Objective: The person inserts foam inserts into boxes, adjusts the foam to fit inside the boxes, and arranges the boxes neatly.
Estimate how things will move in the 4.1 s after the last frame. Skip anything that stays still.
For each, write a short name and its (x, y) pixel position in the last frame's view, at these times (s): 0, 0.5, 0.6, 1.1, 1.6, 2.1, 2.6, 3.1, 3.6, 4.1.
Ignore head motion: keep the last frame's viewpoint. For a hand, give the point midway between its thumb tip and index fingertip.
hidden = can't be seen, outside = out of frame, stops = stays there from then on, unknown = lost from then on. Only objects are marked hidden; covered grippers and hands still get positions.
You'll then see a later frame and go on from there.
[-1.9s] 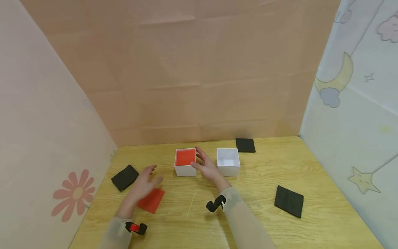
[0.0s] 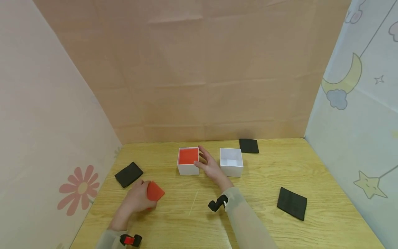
red foam square: (155, 192) (156, 184) (158, 180) (177, 160) (188, 154) (189, 155) stops
left hand: (153, 195) (156, 186) (158, 182) (178, 161) (190, 154) (192, 156) (191, 156) (196, 155) stops

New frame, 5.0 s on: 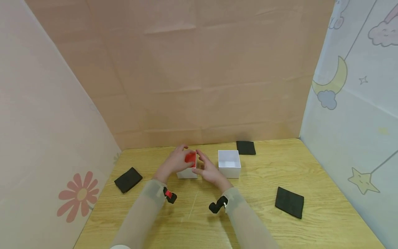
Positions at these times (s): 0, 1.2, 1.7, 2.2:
left hand: (196, 160) (185, 158) (141, 174) (126, 186)
right hand: (196, 160) (205, 165) (237, 156) (238, 159)

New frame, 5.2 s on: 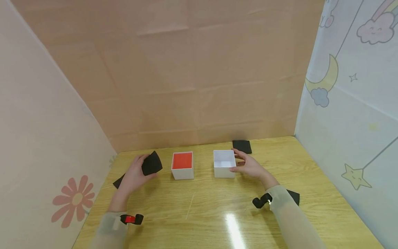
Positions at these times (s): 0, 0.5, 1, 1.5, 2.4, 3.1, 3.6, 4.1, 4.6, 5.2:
black foam square: (152, 164) (171, 157) (189, 156) (210, 158) (226, 155) (226, 156) (227, 158) (228, 158) (230, 158) (230, 155)
left hand: (154, 166) (174, 159) (194, 158) (215, 161) (231, 158) (230, 159) (230, 161) (232, 161) (231, 161) (233, 157)

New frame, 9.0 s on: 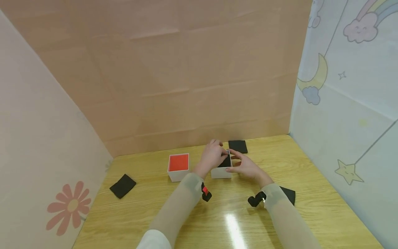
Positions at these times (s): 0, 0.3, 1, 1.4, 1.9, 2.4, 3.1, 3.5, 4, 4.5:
black foam square: (225, 161) (224, 162) (224, 161) (224, 159) (223, 159) (227, 159) (228, 156) stops
left hand: (231, 157) (230, 156) (228, 155) (228, 150) (227, 148) (234, 158) stops

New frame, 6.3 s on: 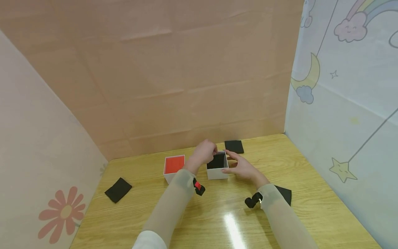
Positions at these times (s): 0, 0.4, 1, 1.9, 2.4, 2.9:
left hand: (219, 156) (218, 157) (216, 152) (216, 148) (220, 151) (224, 156)

